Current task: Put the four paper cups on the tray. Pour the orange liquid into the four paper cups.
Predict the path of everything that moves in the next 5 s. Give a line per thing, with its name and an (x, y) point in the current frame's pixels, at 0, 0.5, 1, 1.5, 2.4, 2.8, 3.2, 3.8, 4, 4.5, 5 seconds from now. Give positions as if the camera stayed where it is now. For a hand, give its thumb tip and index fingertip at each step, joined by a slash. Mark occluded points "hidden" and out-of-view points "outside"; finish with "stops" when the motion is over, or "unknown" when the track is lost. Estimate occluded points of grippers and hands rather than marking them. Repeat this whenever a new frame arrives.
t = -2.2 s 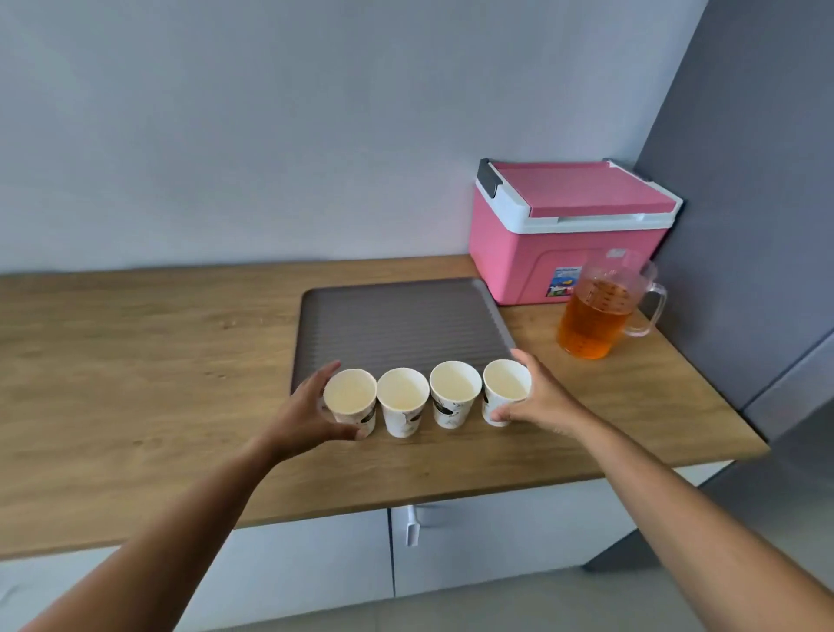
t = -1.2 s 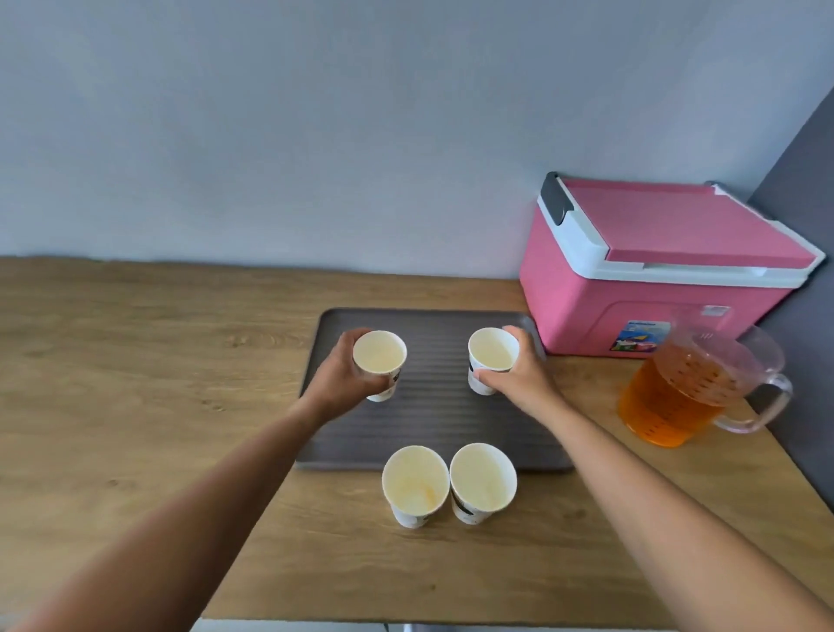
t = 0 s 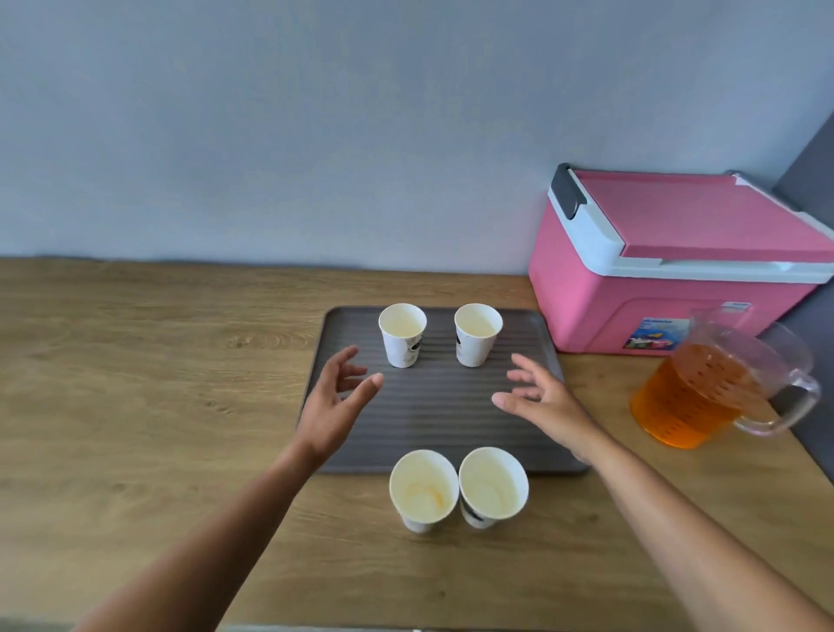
white paper cup: (424, 490) (424, 487) (404, 428) (402, 387) stops
white paper cup: (491, 487) (492, 486) (497, 428) (483, 388) (489, 392) (489, 392) (489, 392) (489, 392) (489, 392) (489, 392) (486, 385)
clear measuring pitcher: (713, 384) (713, 384) (713, 384) (713, 384) (713, 384) (713, 384) (713, 384) (716, 386) (712, 388) (645, 388) (602, 395)
left hand: (381, 382)/(361, 350) (441, 552)/(418, 444) (420, 465)/(399, 407) (421, 414)/(394, 367) (471, 411)/(476, 396) (650, 384)/(643, 371) (708, 321)/(697, 330) (711, 311)/(702, 308) (702, 320)/(682, 314) (578, 337)/(561, 317) (515, 413)/(457, 353)
right hand: (488, 400)/(508, 354) (476, 555)/(498, 445) (479, 467)/(502, 411) (466, 415)/(492, 371) (656, 432)/(626, 432) outside/(825, 437) outside/(799, 382) (803, 364)/(767, 382) (788, 352)/(767, 375) (715, 321)/(694, 334) (650, 324)/(643, 350)

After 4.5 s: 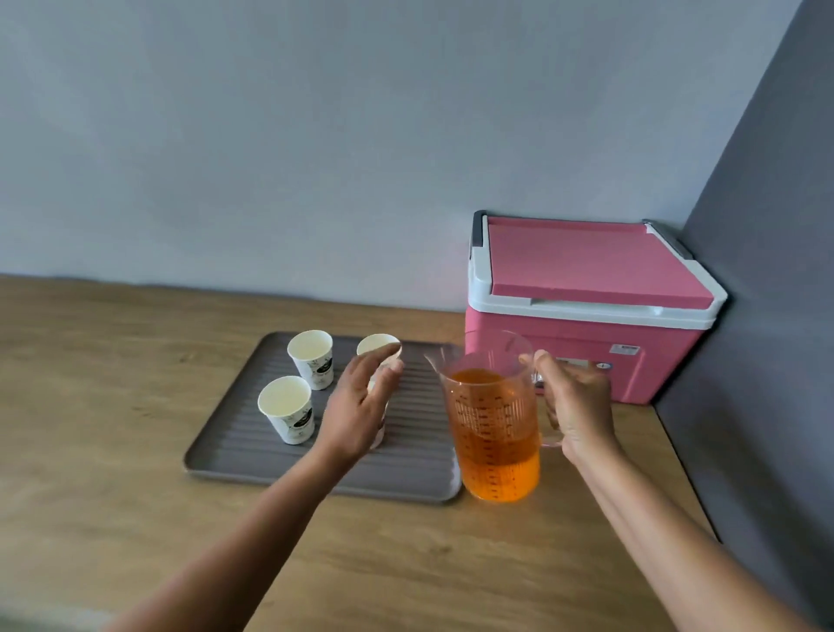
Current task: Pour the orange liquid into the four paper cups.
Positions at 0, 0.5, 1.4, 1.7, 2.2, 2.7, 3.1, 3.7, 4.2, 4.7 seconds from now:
white paper cup: (378, 427) (363, 407) (365, 397) (361, 403) (363, 410) (363, 417) stops
clear measuring pitcher: (493, 420) (458, 424) (461, 417) (458, 417) (458, 418) (457, 419) (461, 420) stops
left hand: (399, 362)/(400, 345) (382, 436)/(344, 377) (375, 424)/(355, 370) (375, 430)/(355, 374) (377, 435)/(357, 379) (376, 441)/(355, 385) (374, 446)/(355, 392) (378, 448)/(358, 392) stops
right hand: (540, 356)/(528, 368) (486, 356)/(487, 381) (458, 342)/(457, 363) (447, 342)/(445, 366) (442, 346)/(440, 369) (439, 347)/(435, 365) (442, 351)/(438, 363) (444, 352)/(441, 366) (444, 351)/(454, 371) (444, 350)/(445, 372)

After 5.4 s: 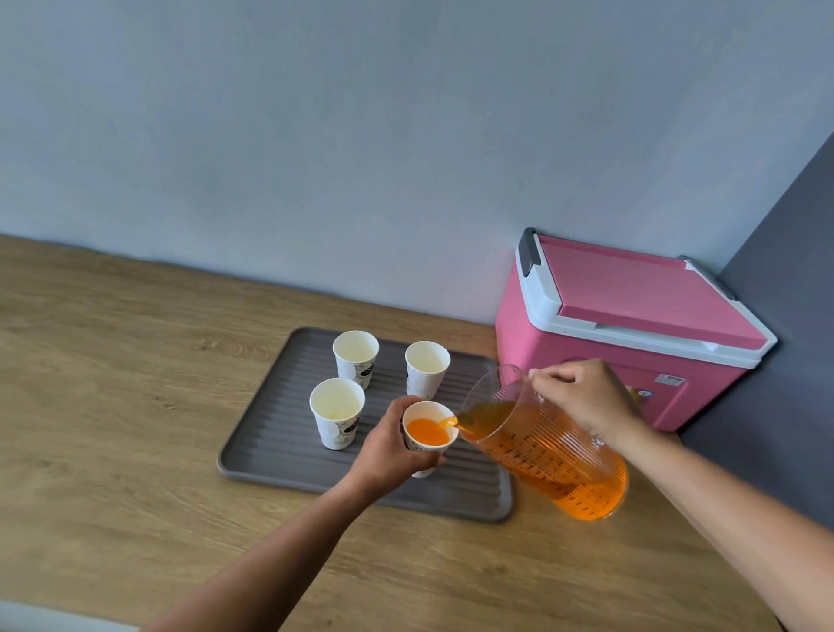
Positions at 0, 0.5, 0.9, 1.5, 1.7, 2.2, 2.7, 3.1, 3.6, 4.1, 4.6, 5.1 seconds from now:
white paper cup: (338, 412) (338, 412) (338, 412) (338, 412) (338, 412) (338, 412) (338, 412) (337, 406) (345, 397) (370, 394) (369, 402) (365, 407)
clear measuring pitcher: (541, 440) (540, 443) (541, 447) (539, 447) (535, 444) (526, 435) (517, 432) (499, 430) (494, 412) (487, 396) stops
left hand: (445, 459)/(423, 401) (446, 462)/(424, 405) (447, 464)/(426, 407) (447, 462)/(426, 404) (444, 456)/(425, 400) (436, 449)/(414, 395) (417, 439)/(399, 393) (366, 429)/(304, 370) (369, 424)/(336, 381) (389, 425)/(362, 370) (390, 433)/(361, 375) (387, 436)/(355, 379)
right hand: (529, 374)/(533, 392) (530, 377)/(536, 391) (528, 378)/(531, 395) (533, 375)/(531, 397) (545, 370)/(546, 400) (556, 360)/(561, 396) (543, 355)/(549, 385) (515, 351)/(529, 381) (499, 330)/(521, 368) (481, 313)/(487, 345) (460, 319)/(464, 342) (455, 318)/(463, 342)

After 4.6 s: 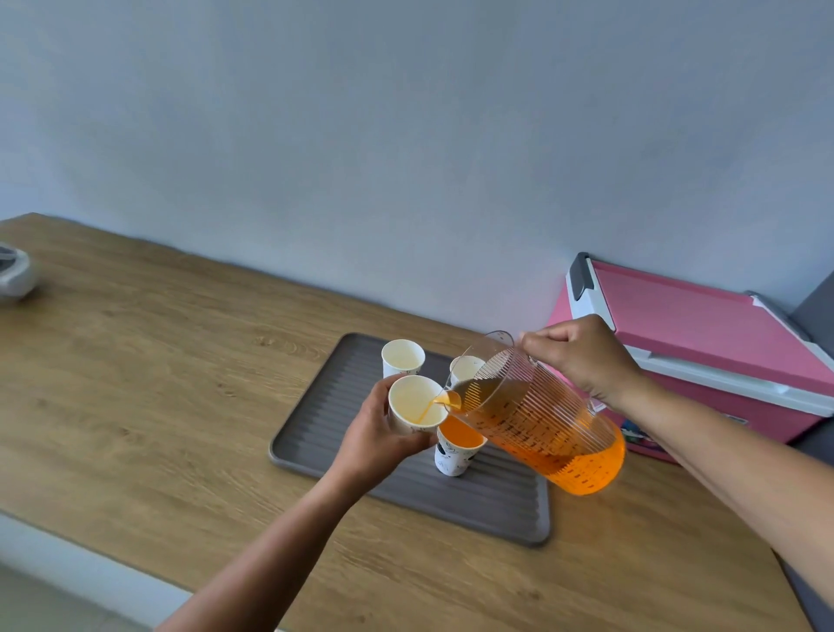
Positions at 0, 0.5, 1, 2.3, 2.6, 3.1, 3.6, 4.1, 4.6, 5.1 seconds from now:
white paper cup: (417, 407) (413, 411) (412, 419) (410, 432) (410, 433) (406, 435) (406, 436) (404, 428) (395, 418) (391, 415)
clear measuring pitcher: (537, 416) (538, 415) (538, 415) (544, 426) (540, 429) (534, 431) (531, 431) (524, 429) (524, 414) (533, 416)
left hand: (436, 439)/(411, 380) (432, 442)/(405, 383) (428, 450)/(404, 391) (430, 460)/(402, 404) (430, 462)/(403, 407) (427, 462)/(401, 408) (427, 462)/(400, 408) (421, 454)/(397, 400) (410, 442)/(391, 394) (408, 444)/(387, 379)
right hand: (514, 334)/(516, 357) (510, 333)/(515, 357) (510, 335)/(515, 359) (508, 346)/(514, 366) (502, 350)/(511, 371) (496, 353)/(504, 375) (495, 356)/(501, 376) (522, 346)/(535, 379) (561, 342)/(574, 382) (571, 346)/(578, 375)

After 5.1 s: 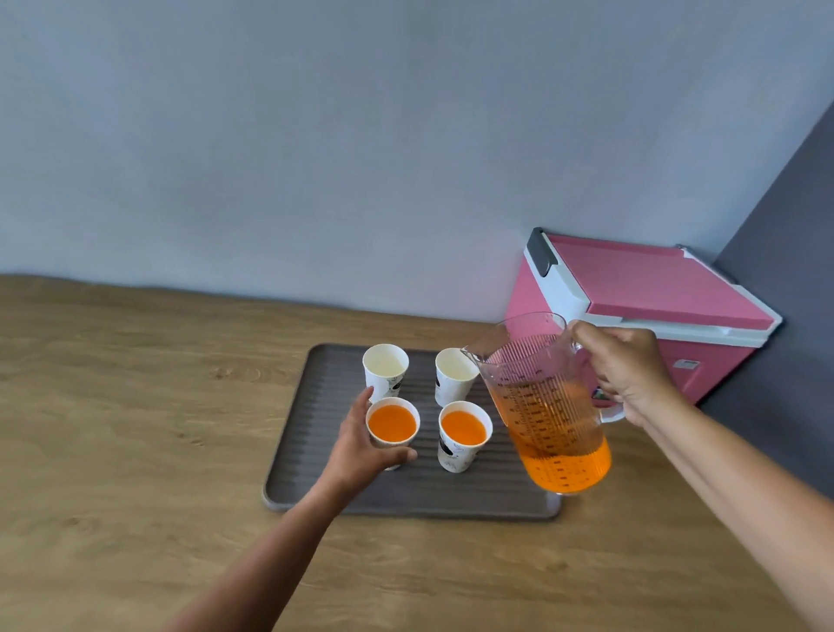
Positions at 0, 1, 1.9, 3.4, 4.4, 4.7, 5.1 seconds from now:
white paper cup: (384, 369) (389, 364) (411, 338) (410, 345) stops
clear measuring pitcher: (542, 404) (532, 354) (514, 325) (514, 328) stops
left hand: (419, 456)/(378, 391) (403, 380)/(378, 343) (429, 356)/(400, 314) (426, 368)/(396, 327) (429, 373)/(399, 334) stops
right hand: (570, 331)/(576, 356) (533, 286)/(552, 313) (481, 258)/(496, 280) (478, 268)/(512, 289) stops

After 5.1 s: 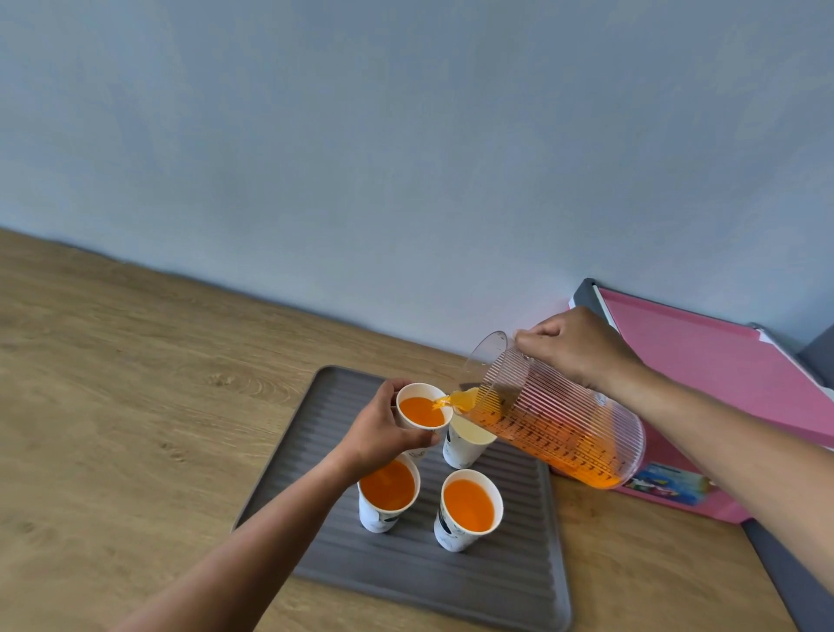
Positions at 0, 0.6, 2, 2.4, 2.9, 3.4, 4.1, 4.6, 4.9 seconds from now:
white paper cup: (422, 414) (425, 412) (403, 410) (428, 416) stops
white paper cup: (468, 440) (468, 440) (468, 440) (468, 440) (479, 433) (497, 401) (494, 410) stops
clear measuring pitcher: (554, 413) (552, 414) (548, 424) (568, 437) (603, 469) (619, 450) (628, 430) stops
left hand: (439, 435)/(413, 380) (441, 435)/(415, 382) (408, 444)/(393, 386) (459, 426)/(447, 352) (476, 457)/(476, 389) (498, 429)/(495, 365) (504, 438)/(486, 371) (505, 442)/(487, 377) (503, 443)/(485, 378)
right hand: (514, 331)/(556, 363) (515, 334)/(542, 367) (571, 347)/(589, 387) (595, 360)/(608, 394) (621, 389)/(625, 424) (633, 364)/(637, 399) (598, 343)/(605, 370) (584, 344)/(582, 346) (580, 343)/(581, 345)

